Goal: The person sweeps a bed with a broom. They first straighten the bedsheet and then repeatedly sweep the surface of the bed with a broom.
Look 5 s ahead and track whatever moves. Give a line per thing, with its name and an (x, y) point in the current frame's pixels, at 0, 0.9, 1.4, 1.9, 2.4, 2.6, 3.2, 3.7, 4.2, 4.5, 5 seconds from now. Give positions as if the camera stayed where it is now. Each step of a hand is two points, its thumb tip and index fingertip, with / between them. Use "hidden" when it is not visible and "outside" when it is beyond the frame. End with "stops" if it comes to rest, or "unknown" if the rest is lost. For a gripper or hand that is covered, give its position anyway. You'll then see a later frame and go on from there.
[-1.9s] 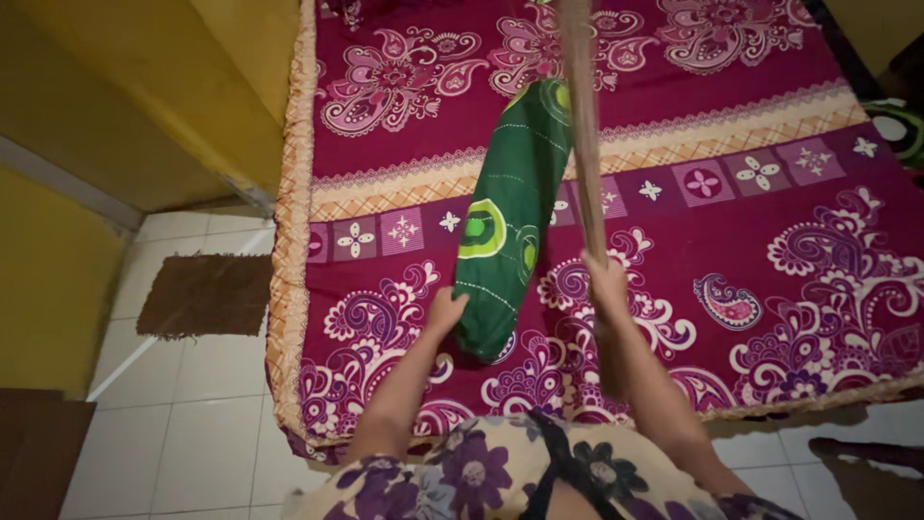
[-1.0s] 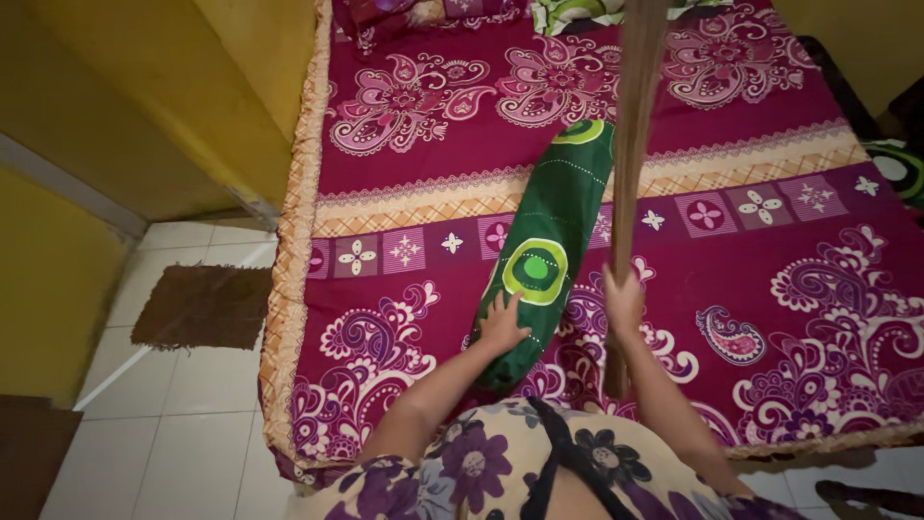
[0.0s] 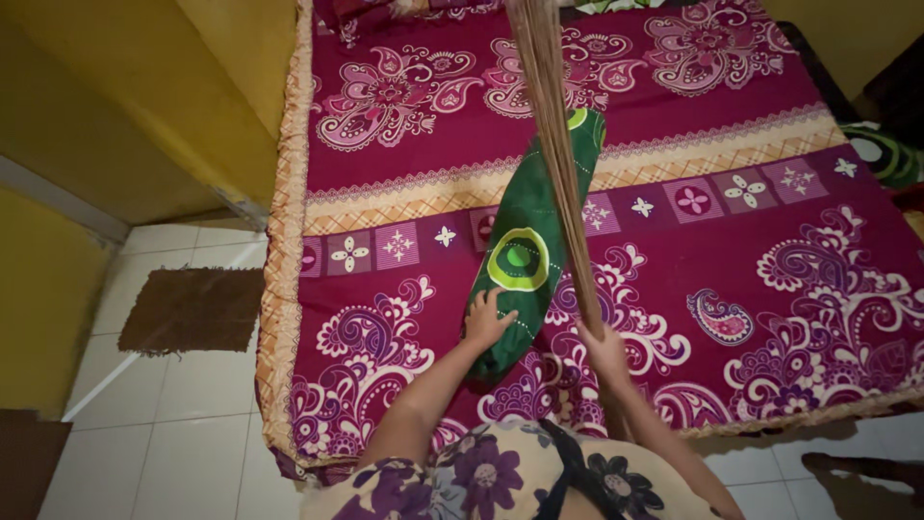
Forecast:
green patterned bolster pillow: (536, 238) (528, 234) (520, 233) (525, 234) (525, 240) (534, 235) (528, 238) (516, 238) (511, 245) (507, 240) (510, 230)
brown stick broom: (566, 209) (536, 201) (572, 170) (600, 183) (597, 206) (566, 251) (555, 249) (531, 246) (511, 244) (537, 270) (561, 210)
left hand: (517, 314)/(500, 286) (507, 274)/(478, 247) (514, 311)/(507, 272) (515, 318)/(510, 281) (505, 319)/(474, 283) (508, 329)/(477, 289) (499, 331)/(468, 297) (449, 282)/(452, 285) (451, 277)/(442, 280) (476, 282)/(452, 267) (495, 296)/(463, 261)
right hand: (579, 328)/(581, 337) (568, 318)/(573, 326) (579, 260)/(587, 271) (589, 270)/(592, 282) (592, 299)/(593, 305) (585, 337)/(589, 348) (582, 356)/(583, 364) (569, 358)/(571, 354) (556, 358)/(561, 360) (570, 338)/(573, 345) (574, 271)/(582, 277)

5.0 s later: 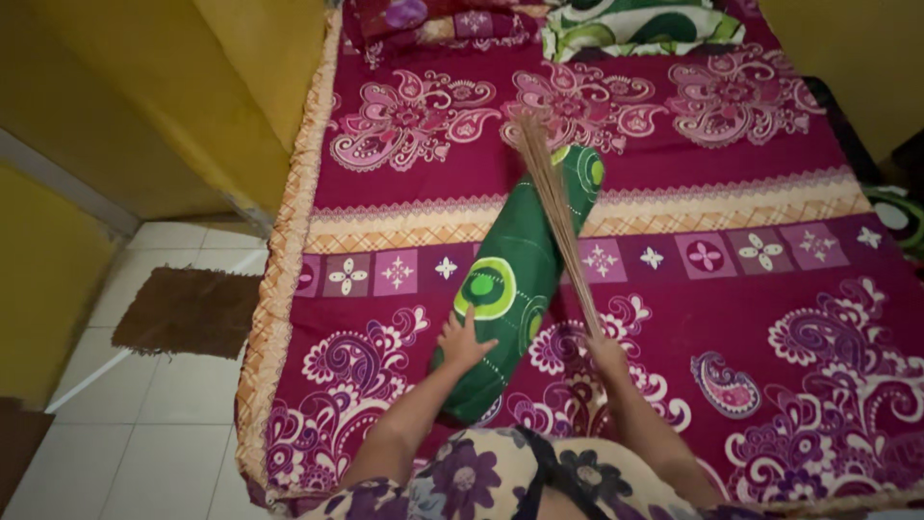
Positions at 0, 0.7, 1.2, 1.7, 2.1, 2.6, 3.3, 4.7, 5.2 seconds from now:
green patterned bolster pillow: (517, 277) (517, 288) (504, 289) (523, 297) (534, 309) (564, 319) (572, 319) (562, 325) (643, 323)
brown stick broom: (572, 263) (590, 237) (573, 239) (604, 258) (592, 282) (609, 313) (669, 326) (643, 347) (861, 310)
left hand: (495, 344)/(466, 303) (495, 362)/(469, 316) (476, 377)/(449, 326) (494, 385)/(463, 350) (510, 401)/(504, 363) (540, 420)/(540, 389) (533, 389)/(532, 385) (498, 396)/(498, 405) (603, 402)/(602, 395)
right hand: (579, 328)/(587, 335) (587, 333)/(589, 341) (566, 327)/(569, 334) (593, 348)/(594, 355) (596, 355)/(600, 368) (607, 390)/(611, 403) (641, 415)/(641, 426) (626, 427)/(627, 438) (776, 382)/(777, 377)

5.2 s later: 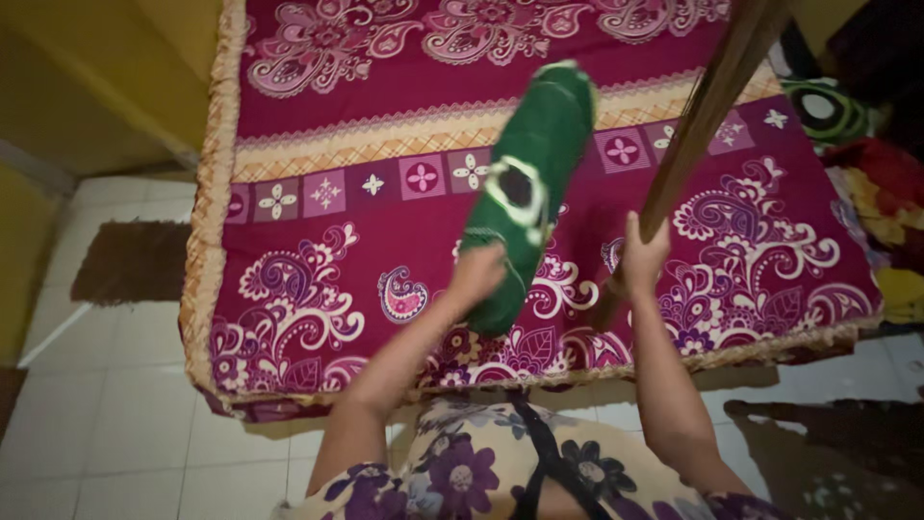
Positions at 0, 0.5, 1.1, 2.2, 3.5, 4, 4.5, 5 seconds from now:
green patterned bolster pillow: (527, 191) (556, 211) (530, 207) (540, 211) (530, 213) (533, 209) (536, 212) (539, 214)
brown stick broom: (690, 144) (663, 176) (645, 184) (566, 213) (568, 198) (582, 179) (600, 160) (614, 183)
left hand: (498, 266)/(497, 260) (479, 296)/(478, 290) (489, 278)/(467, 249) (492, 258)/(474, 245) (502, 264)/(482, 234) (519, 259)/(500, 222) (532, 278)/(513, 238) (534, 287)/(518, 245)
right hand: (629, 220)/(634, 218) (638, 246)/(639, 254) (626, 259)/(629, 267) (595, 323)/(602, 324) (598, 301)/(609, 285) (599, 273)/(605, 269) (604, 243)/(614, 240) (618, 263)/(626, 258)

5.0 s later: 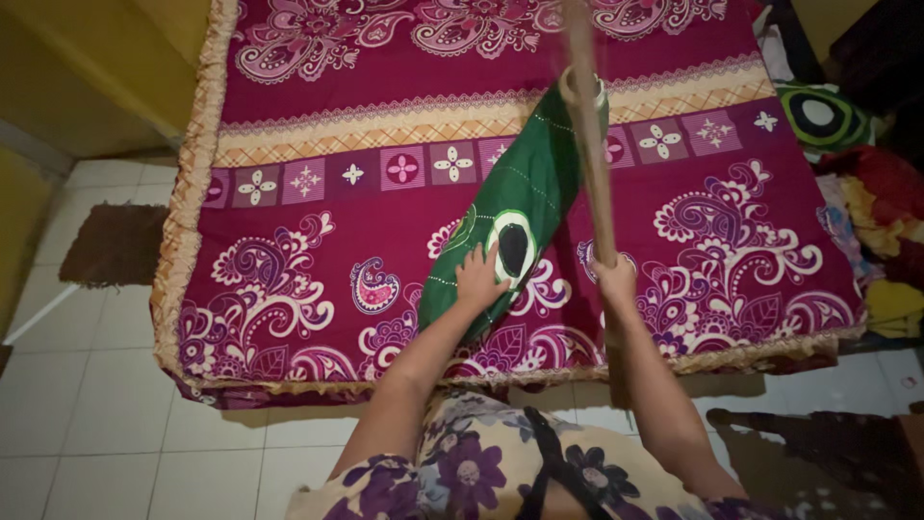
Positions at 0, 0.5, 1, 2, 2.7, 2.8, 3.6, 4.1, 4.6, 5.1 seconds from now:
green patterned bolster pillow: (517, 209) (527, 223) (561, 233) (538, 174) (543, 213) (543, 212) (544, 208) (556, 215) (548, 226) (550, 245)
brown stick broom: (595, 181) (609, 210) (612, 233) (712, 164) (616, 197) (575, 242) (536, 215) (557, 204) (639, 194) (667, 209)
left hand: (509, 283)/(495, 240) (524, 307)/(516, 262) (521, 303)/(505, 271) (479, 197)/(457, 210) (467, 262)/(451, 262) (474, 259)/(460, 255) (441, 225)/(442, 230) (466, 240)/(449, 246) (514, 275)/(492, 235) (519, 301)/(505, 258)
right hand: (595, 263)/(604, 258) (601, 298)/(609, 296) (607, 309)/(614, 309) (648, 242)/(674, 230) (599, 288)/(612, 286) (590, 318)/(604, 316) (559, 315)/(567, 308) (565, 307)/(572, 299) (615, 279)/(624, 274) (632, 289)/(642, 292)

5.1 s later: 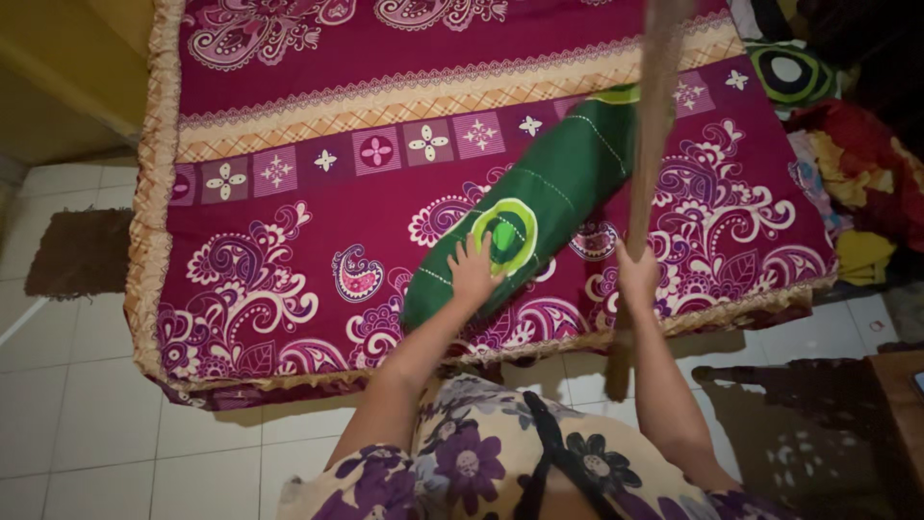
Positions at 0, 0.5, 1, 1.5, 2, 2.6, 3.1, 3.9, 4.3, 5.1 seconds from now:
green patterned bolster pillow: (531, 214) (550, 217) (551, 223) (548, 220) (529, 194) (510, 174) (463, 124) (465, 193) (443, 175) (446, 170)
brown stick broom: (645, 166) (669, 177) (670, 177) (695, 181) (626, 182) (595, 178) (530, 164) (526, 177) (507, 196) (535, 180)
left hand: (505, 273)/(487, 231) (529, 283)/(522, 246) (528, 286)/(529, 243) (512, 275)/(499, 226) (470, 232)/(444, 199) (424, 213)/(402, 200) (380, 124)/(372, 119) (369, 231)/(348, 219) (347, 168)/(344, 162) (346, 246)/(332, 240)
right hand: (616, 250)/(626, 252) (638, 254)/(648, 256) (631, 266)/(638, 275) (646, 271)/(651, 276) (596, 271)/(601, 276) (560, 287)/(570, 281) (517, 264)/(526, 267) (506, 252)/(512, 261) (488, 277)/(492, 287) (493, 246)/(500, 250)

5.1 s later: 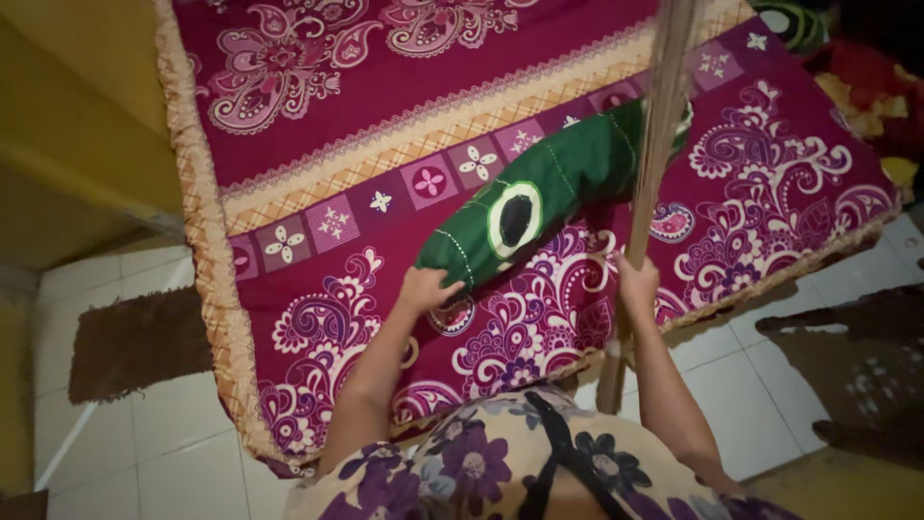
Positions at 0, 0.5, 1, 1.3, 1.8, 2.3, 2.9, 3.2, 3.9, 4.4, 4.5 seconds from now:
green patterned bolster pillow: (549, 188) (539, 183) (539, 183) (546, 177) (560, 194) (551, 189) (551, 189) (548, 196) (535, 199) (521, 201) (522, 199)
brown stick broom: (650, 181) (594, 189) (550, 203) (519, 255) (578, 237) (628, 229) (660, 198) (665, 213) (611, 220) (554, 247) (570, 260)
left hand: (460, 284)/(441, 281) (445, 273)/(434, 265) (463, 252)/(442, 224) (434, 210)/(422, 199) (496, 225)/(471, 207) (518, 260)/(501, 213) (512, 265)/(499, 221) (511, 276)/(498, 231) (463, 294)/(448, 242) (451, 289)/(435, 245) (454, 285)/(437, 245)
right hand: (618, 253)/(620, 256) (590, 278)/(594, 284) (571, 299)/(577, 299) (558, 319)/(563, 313) (601, 315)/(615, 297) (623, 296)/(632, 292) (646, 282)/(647, 285) (653, 283)/(659, 285) (589, 320)/(595, 326) (514, 355)/(522, 360) (517, 355)/(526, 360)

